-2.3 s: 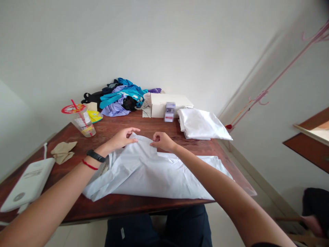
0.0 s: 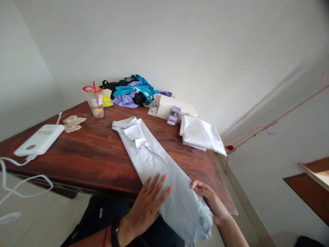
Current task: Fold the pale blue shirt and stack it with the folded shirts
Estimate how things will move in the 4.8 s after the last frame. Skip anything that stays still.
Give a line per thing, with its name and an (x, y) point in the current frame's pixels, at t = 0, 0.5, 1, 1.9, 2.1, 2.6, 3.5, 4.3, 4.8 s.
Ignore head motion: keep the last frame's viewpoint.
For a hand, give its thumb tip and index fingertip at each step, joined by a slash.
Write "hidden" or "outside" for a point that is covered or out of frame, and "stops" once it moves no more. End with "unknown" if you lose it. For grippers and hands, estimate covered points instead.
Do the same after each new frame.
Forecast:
pale blue shirt: (160, 175) (151, 191) (135, 181) (136, 175) (137, 174) (137, 176) (130, 172) (131, 168) (132, 170)
left hand: (153, 202)/(173, 188) outside/(154, 215) (106, 193)/(125, 182) (110, 179)/(116, 171) (101, 186)/(121, 174) (108, 189)/(136, 187) (101, 185)/(118, 172) (117, 178)/(118, 165) (121, 159)/(122, 149)
right hand: (193, 188)/(192, 189) (185, 227)/(183, 207) (160, 188)/(159, 188) (149, 167)/(150, 172) (154, 168)/(157, 158) (162, 184)/(147, 171) (150, 179)/(147, 187) (149, 167)/(154, 157) (149, 153)/(152, 148)

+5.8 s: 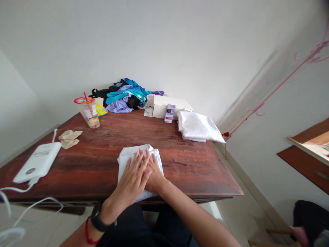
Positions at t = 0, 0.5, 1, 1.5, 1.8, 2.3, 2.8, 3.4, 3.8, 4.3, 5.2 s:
pale blue shirt: (140, 172) (140, 172) (140, 174) (139, 174) (140, 174) (141, 177) (147, 170) (157, 153) (160, 149) (160, 144) (161, 141)
left hand: (149, 171)/(151, 155) (142, 167)/(141, 151) (139, 167)/(142, 154) (139, 165)/(142, 153) (140, 161)/(143, 152) (144, 154)/(143, 147) (150, 149)/(153, 143) (150, 137)/(147, 128) (147, 134)/(143, 129) (152, 135)/(152, 133) (151, 136)/(149, 135)
right hand: (134, 175)/(134, 156) (136, 171)/(134, 153) (143, 165)/(145, 151) (143, 164)/(148, 149) (149, 160)/(151, 148) (146, 154)/(145, 144) (150, 150)/(154, 145) (163, 138)/(167, 138) (168, 133)/(170, 135) stops

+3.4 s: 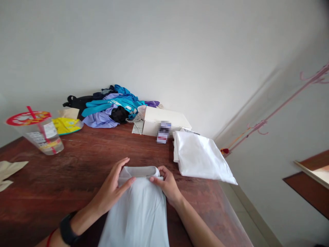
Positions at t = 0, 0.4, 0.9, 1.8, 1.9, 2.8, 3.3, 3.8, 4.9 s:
pale blue shirt: (138, 209) (144, 200) (144, 190) (146, 184) (149, 185) (148, 207) (148, 198) (145, 191) (138, 201)
left hand: (131, 175)/(128, 159) (128, 170)/(124, 157) (133, 177)/(136, 166) (132, 176)/(132, 167) (132, 176)/(133, 167) (135, 181)/(136, 169) (134, 180)/(137, 168) (134, 177)/(137, 167) (130, 172)/(132, 164)
right hand: (150, 178)/(157, 175) (158, 172)/(161, 170) (160, 174)/(161, 171) (160, 174)/(161, 171) (159, 174)/(160, 171) (159, 171)/(155, 166) (159, 172)/(159, 167) (158, 173)/(156, 167) (159, 173)/(155, 169)

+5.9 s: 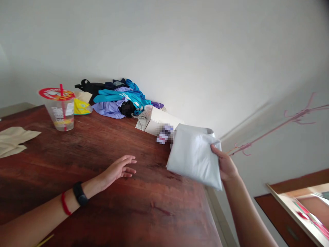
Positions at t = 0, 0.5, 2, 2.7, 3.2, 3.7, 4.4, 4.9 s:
left hand: (133, 157)/(134, 158) (135, 160)/(135, 160) (134, 175)/(124, 180) (136, 181)/(123, 184) (134, 185)/(124, 187) (134, 188)/(124, 189) (134, 186)/(124, 188) (134, 185)/(124, 186)
right hand: (207, 147)/(201, 147) (205, 152)/(205, 153) (144, 179)/(140, 181) (144, 179)/(140, 185) (143, 180)/(140, 184) stops

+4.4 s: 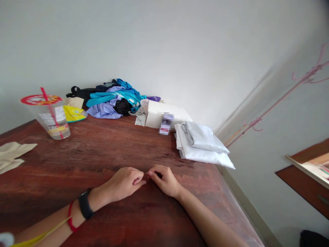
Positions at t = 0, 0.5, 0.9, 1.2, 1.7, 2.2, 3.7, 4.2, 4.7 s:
pale blue shirt: (204, 137) (204, 137) (204, 137) (204, 137) (204, 137) (204, 137) (148, 186) (140, 195) (137, 195)
right hand: (149, 173)/(148, 179) (149, 173)/(148, 178) (150, 173)/(147, 178) (153, 172)/(150, 177) (197, 143)/(195, 147) (220, 154)/(216, 151) (162, 151)/(155, 154) (152, 162)/(153, 150) (140, 179)/(142, 162)

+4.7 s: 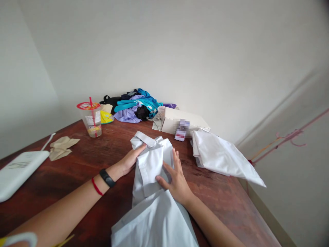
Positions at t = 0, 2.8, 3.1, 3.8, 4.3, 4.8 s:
pale blue shirt: (153, 196) (156, 171) (151, 170) (142, 168) (146, 168) (137, 170)
right hand: (157, 179)/(159, 163) (182, 155)/(179, 165) (184, 152)/(181, 157) (164, 170)/(162, 167) (161, 176)/(161, 157) (161, 191)/(152, 191)

